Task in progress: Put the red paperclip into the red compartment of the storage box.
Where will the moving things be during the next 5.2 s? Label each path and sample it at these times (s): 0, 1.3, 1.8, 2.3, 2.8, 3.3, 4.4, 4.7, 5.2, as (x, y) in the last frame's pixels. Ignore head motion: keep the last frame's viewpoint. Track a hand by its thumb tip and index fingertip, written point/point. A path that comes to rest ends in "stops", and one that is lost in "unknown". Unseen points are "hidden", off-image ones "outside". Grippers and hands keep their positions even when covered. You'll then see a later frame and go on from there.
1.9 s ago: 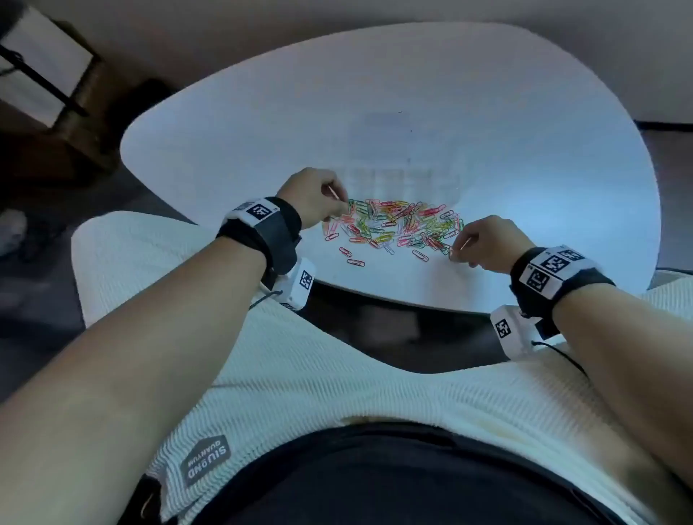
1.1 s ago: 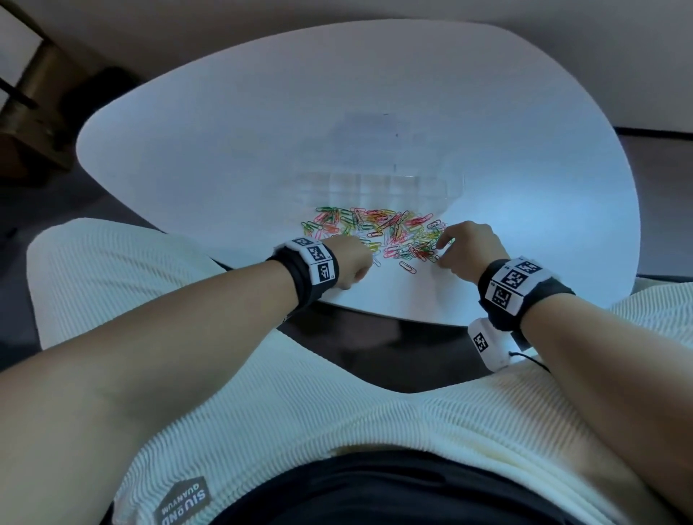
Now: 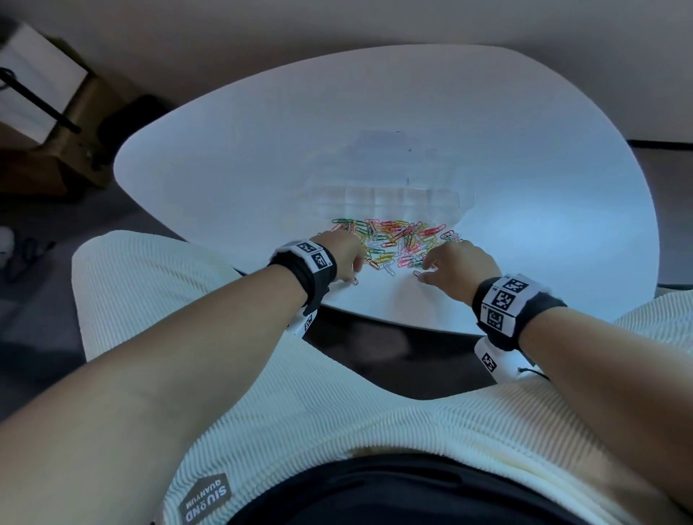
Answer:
red paperclip: (418, 274) hidden hidden (454, 206) stops
left hand: (353, 278)/(356, 271) (421, 221)/(422, 219) (462, 164)/(468, 164) (429, 177)/(448, 180) (360, 232)/(360, 231) (324, 245)/(328, 244) (344, 237)/(349, 241) (357, 233)/(356, 243) (370, 255)/(375, 253)
right hand: (419, 272)/(425, 264) (475, 176)/(473, 174) (504, 163)/(500, 167) (485, 193)/(473, 193) (449, 252)/(451, 245) (458, 262)/(458, 252) (473, 249)/(468, 257) (474, 242)/(465, 249) (453, 251)/(452, 251)

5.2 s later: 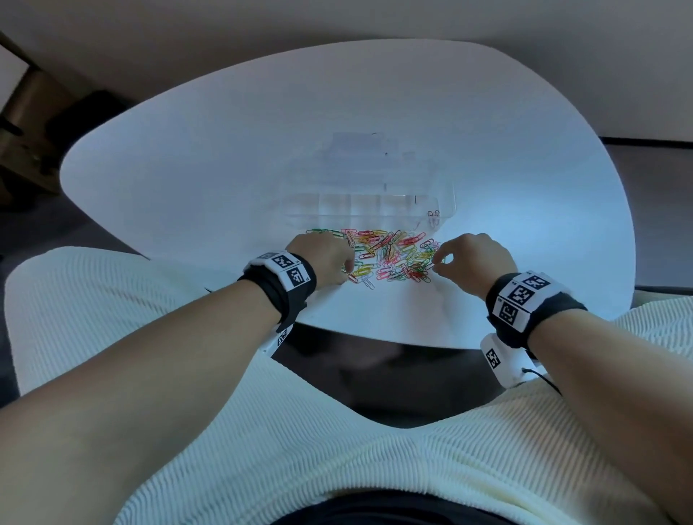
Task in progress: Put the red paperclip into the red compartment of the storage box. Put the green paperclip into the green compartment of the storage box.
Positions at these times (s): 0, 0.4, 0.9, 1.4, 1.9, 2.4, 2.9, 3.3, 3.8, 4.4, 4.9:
left hand: (348, 269)/(353, 266) (344, 271)/(349, 272) (350, 260)/(342, 268) (402, 210)/(380, 234) (399, 193)/(421, 200) (445, 194)/(445, 196) (416, 199)/(430, 201) (400, 275)/(400, 275) (397, 275)/(398, 274) (393, 260)/(396, 260) (384, 247)/(390, 242)
right hand: (434, 262)/(433, 262) (433, 266)/(432, 262) (438, 252)/(439, 260) (472, 196)/(467, 192) (464, 158)/(449, 175) (490, 147)/(473, 159) (450, 203)/(438, 205) (440, 249)/(442, 245) (449, 260)/(449, 245) (445, 269)/(446, 259) (446, 270)/(447, 262)

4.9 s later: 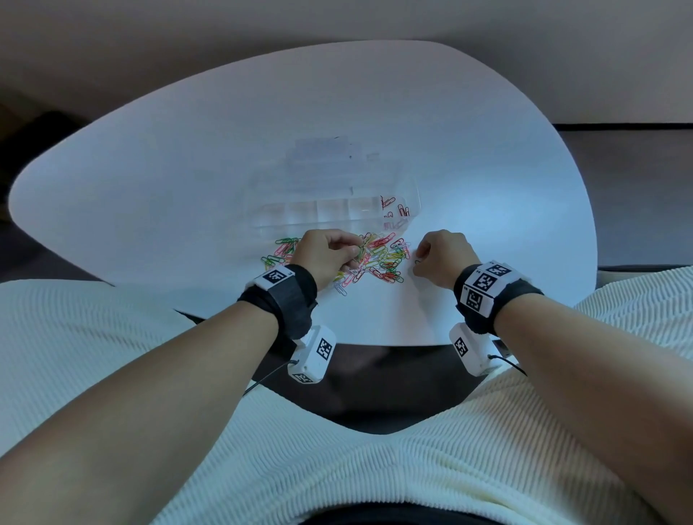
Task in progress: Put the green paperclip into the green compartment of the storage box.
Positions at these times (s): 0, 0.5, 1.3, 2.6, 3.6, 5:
green paperclip: hidden hidden hidden hidden (385, 200) (360, 205)
left hand: (353, 251)/(359, 246) (339, 248)/(341, 256) (380, 258)/(381, 259) (375, 247)/(363, 254) (335, 194)/(338, 208) (347, 266)/(353, 263)
right hand: (417, 268)/(417, 260) (419, 270)/(418, 266) (431, 267)/(426, 273) (412, 247)/(417, 267) (371, 155)/(368, 171) (431, 242)/(412, 238)

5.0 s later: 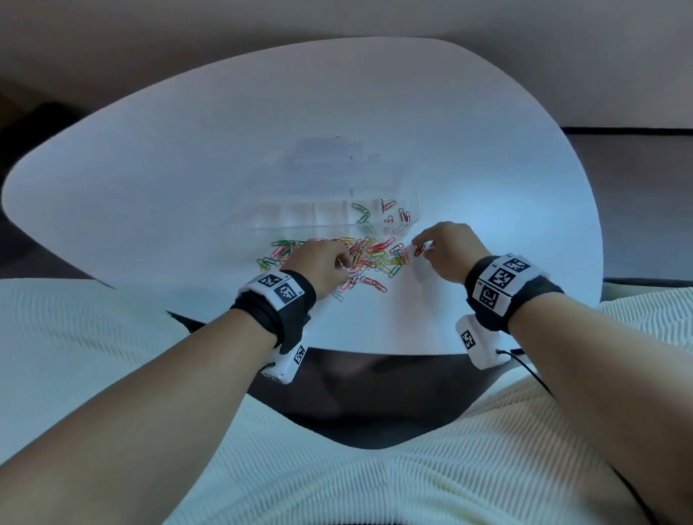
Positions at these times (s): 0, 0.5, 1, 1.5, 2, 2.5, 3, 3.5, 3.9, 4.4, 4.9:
red paperclip: (377, 286) (377, 286) (377, 286) (364, 269) hidden hidden hidden (380, 200) (386, 204) (393, 210) (393, 210)
red paperclip: (418, 250) (415, 257) (398, 277) (411, 259) hidden hidden hidden hidden hidden hidden hidden
left hand: (344, 271)/(351, 268) (369, 282)/(379, 268) (372, 279)/(371, 277) (366, 276)/(371, 277) (325, 240)/(325, 249) (334, 239)/(349, 252) (373, 226)/(375, 240) (368, 199)/(385, 184) (382, 205)/(402, 184) (344, 252)/(351, 252) (346, 274)/(353, 267)
right hand: (432, 248)/(413, 243) (420, 261)/(419, 264) (403, 279)/(411, 285) (425, 262)/(409, 265) (371, 269)/(376, 270) (378, 270)/(386, 271) (403, 200)/(425, 212) (428, 152)/(410, 188) (430, 175)/(423, 177) (406, 238)/(398, 238) (406, 252)/(401, 242)

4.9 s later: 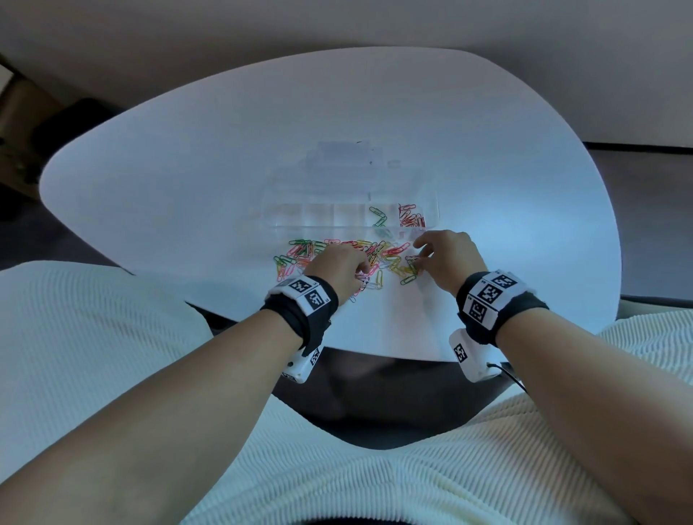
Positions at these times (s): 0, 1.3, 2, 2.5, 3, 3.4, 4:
left hand: (359, 276)/(367, 270) (353, 250)/(352, 264) (359, 267)/(361, 270) (363, 245)/(358, 258) (342, 238)/(339, 236) (315, 206)/(337, 196) (337, 194)/(343, 198)
right hand: (419, 257)/(414, 248) (414, 265)/(413, 273) (413, 265)/(411, 264) (417, 259)/(417, 265) (434, 233)/(445, 234) (379, 170)/(379, 195) (397, 160)/(381, 201)

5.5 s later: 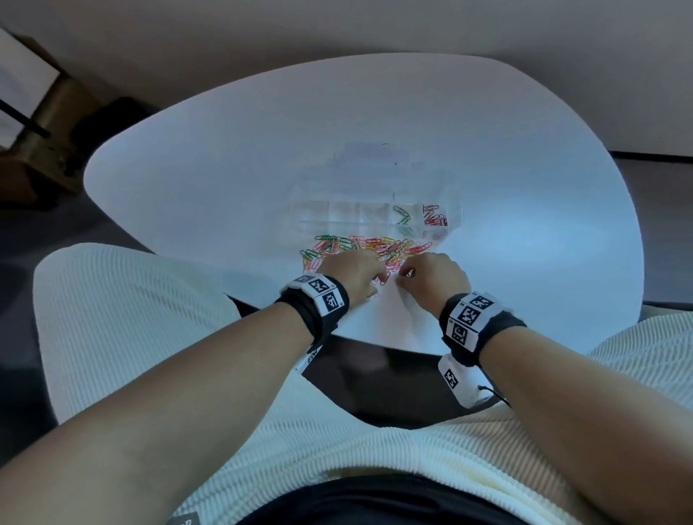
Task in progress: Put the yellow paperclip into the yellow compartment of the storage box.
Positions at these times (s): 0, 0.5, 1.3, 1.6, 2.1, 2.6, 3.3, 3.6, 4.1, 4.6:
left hand: (380, 283)/(388, 276) (373, 289)/(384, 288) (334, 266)/(351, 265) (337, 259)/(351, 264) (368, 272)/(369, 269) (360, 268)/(362, 271) (361, 263)/(371, 261) (363, 271)/(373, 260) (368, 263)/(380, 253) (350, 209)/(348, 214)
right hand: (400, 274)/(399, 274) (406, 260)/(404, 263) (381, 277)/(375, 284) (387, 297)/(363, 288) (390, 296)/(389, 292) (390, 291)/(389, 290) (391, 305)/(401, 300) (399, 298)/(402, 295) (390, 297)/(408, 302) (397, 233)/(401, 226)

